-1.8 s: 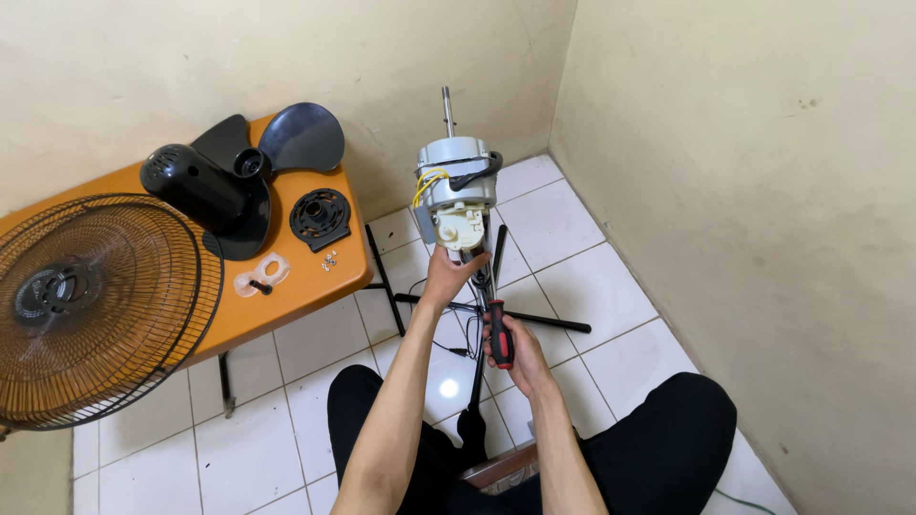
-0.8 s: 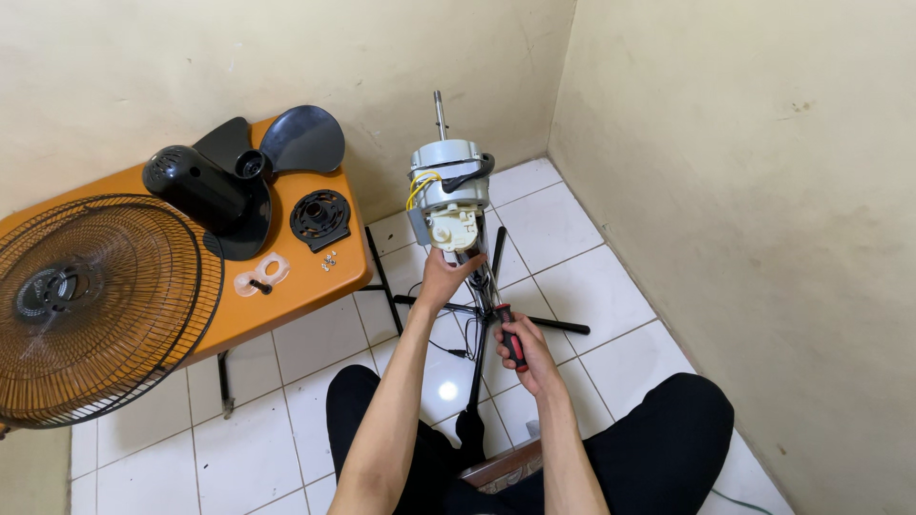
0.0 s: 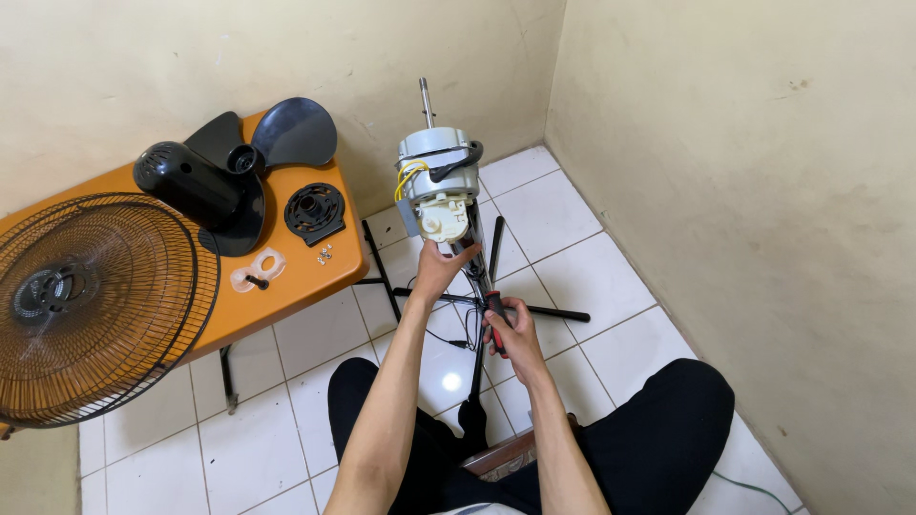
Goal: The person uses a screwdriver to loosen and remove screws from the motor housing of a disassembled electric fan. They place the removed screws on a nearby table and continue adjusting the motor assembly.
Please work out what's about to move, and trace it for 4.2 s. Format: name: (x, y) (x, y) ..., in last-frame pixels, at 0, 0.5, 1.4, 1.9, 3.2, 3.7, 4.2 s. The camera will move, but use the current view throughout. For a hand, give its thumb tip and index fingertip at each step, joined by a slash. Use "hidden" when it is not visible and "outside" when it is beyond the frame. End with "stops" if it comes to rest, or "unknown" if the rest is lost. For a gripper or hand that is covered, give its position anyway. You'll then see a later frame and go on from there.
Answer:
red and black screwdriver: (495, 312) (501, 315) (501, 315) (497, 307) (507, 312) (503, 313) (514, 314)
right hand: (488, 312)/(495, 304) (498, 313)/(499, 305) (498, 309)/(498, 302) (490, 308)/(499, 303) (515, 302)/(495, 303) (509, 309)/(503, 297) (517, 315)/(514, 296)

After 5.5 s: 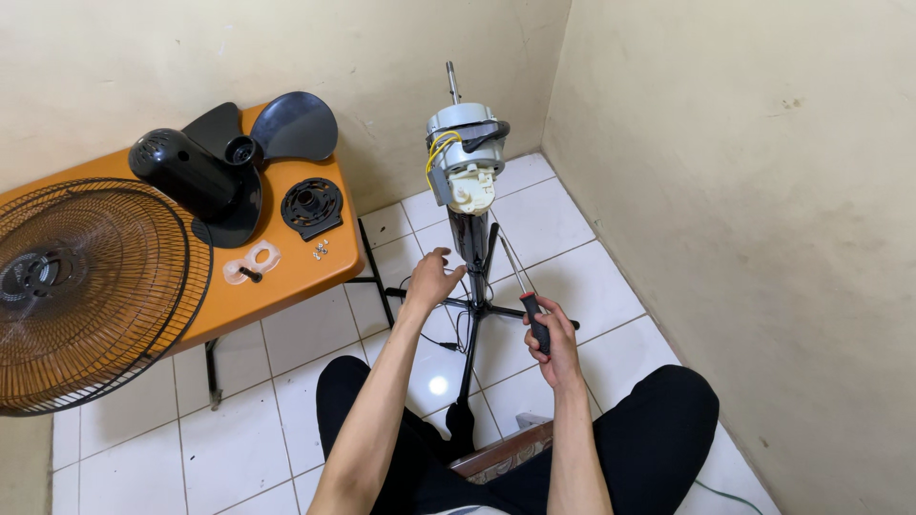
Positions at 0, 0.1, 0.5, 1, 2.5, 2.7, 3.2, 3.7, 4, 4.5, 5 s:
red and black screwdriver: (532, 310) (535, 314) (534, 324) (524, 326) (384, 269) (415, 294) (497, 318) (501, 314) (505, 299) (517, 278) (517, 271)
fan motor assembly on black stand: (468, 172) (468, 172) (468, 172) (468, 172) (468, 172) (468, 172) (468, 172) (474, 170) (487, 158) stops
left hand: (463, 269)/(445, 252) (458, 266)/(453, 260) (475, 255)/(472, 240) (460, 250)/(458, 245) (323, 268)/(314, 261) (338, 277)/(325, 265) (452, 232)/(440, 204) (480, 234)/(459, 190) (494, 224)/(457, 195) (463, 249)/(458, 207) (461, 249)/(455, 211)
right hand: (540, 316)/(533, 299) (544, 320)/(535, 302) (543, 327)/(530, 310) (530, 327)/(519, 312) (378, 268)/(379, 261) (410, 297)/(412, 290) (495, 314)/(491, 314) (498, 313)/(494, 312) (502, 301)/(500, 301) (511, 288)/(515, 278) (514, 278)/(516, 261)

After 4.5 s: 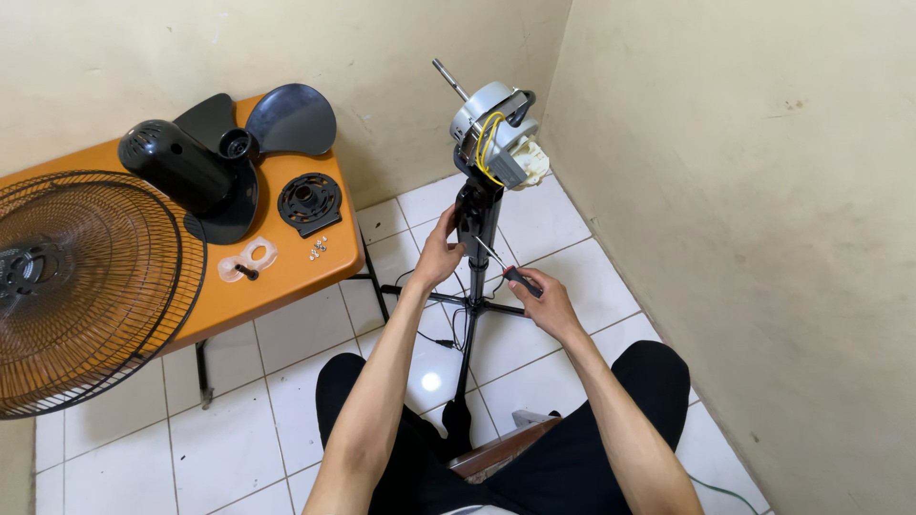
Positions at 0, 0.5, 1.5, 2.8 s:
right hand: (511, 287)/(514, 276) (515, 277)/(516, 259) stops

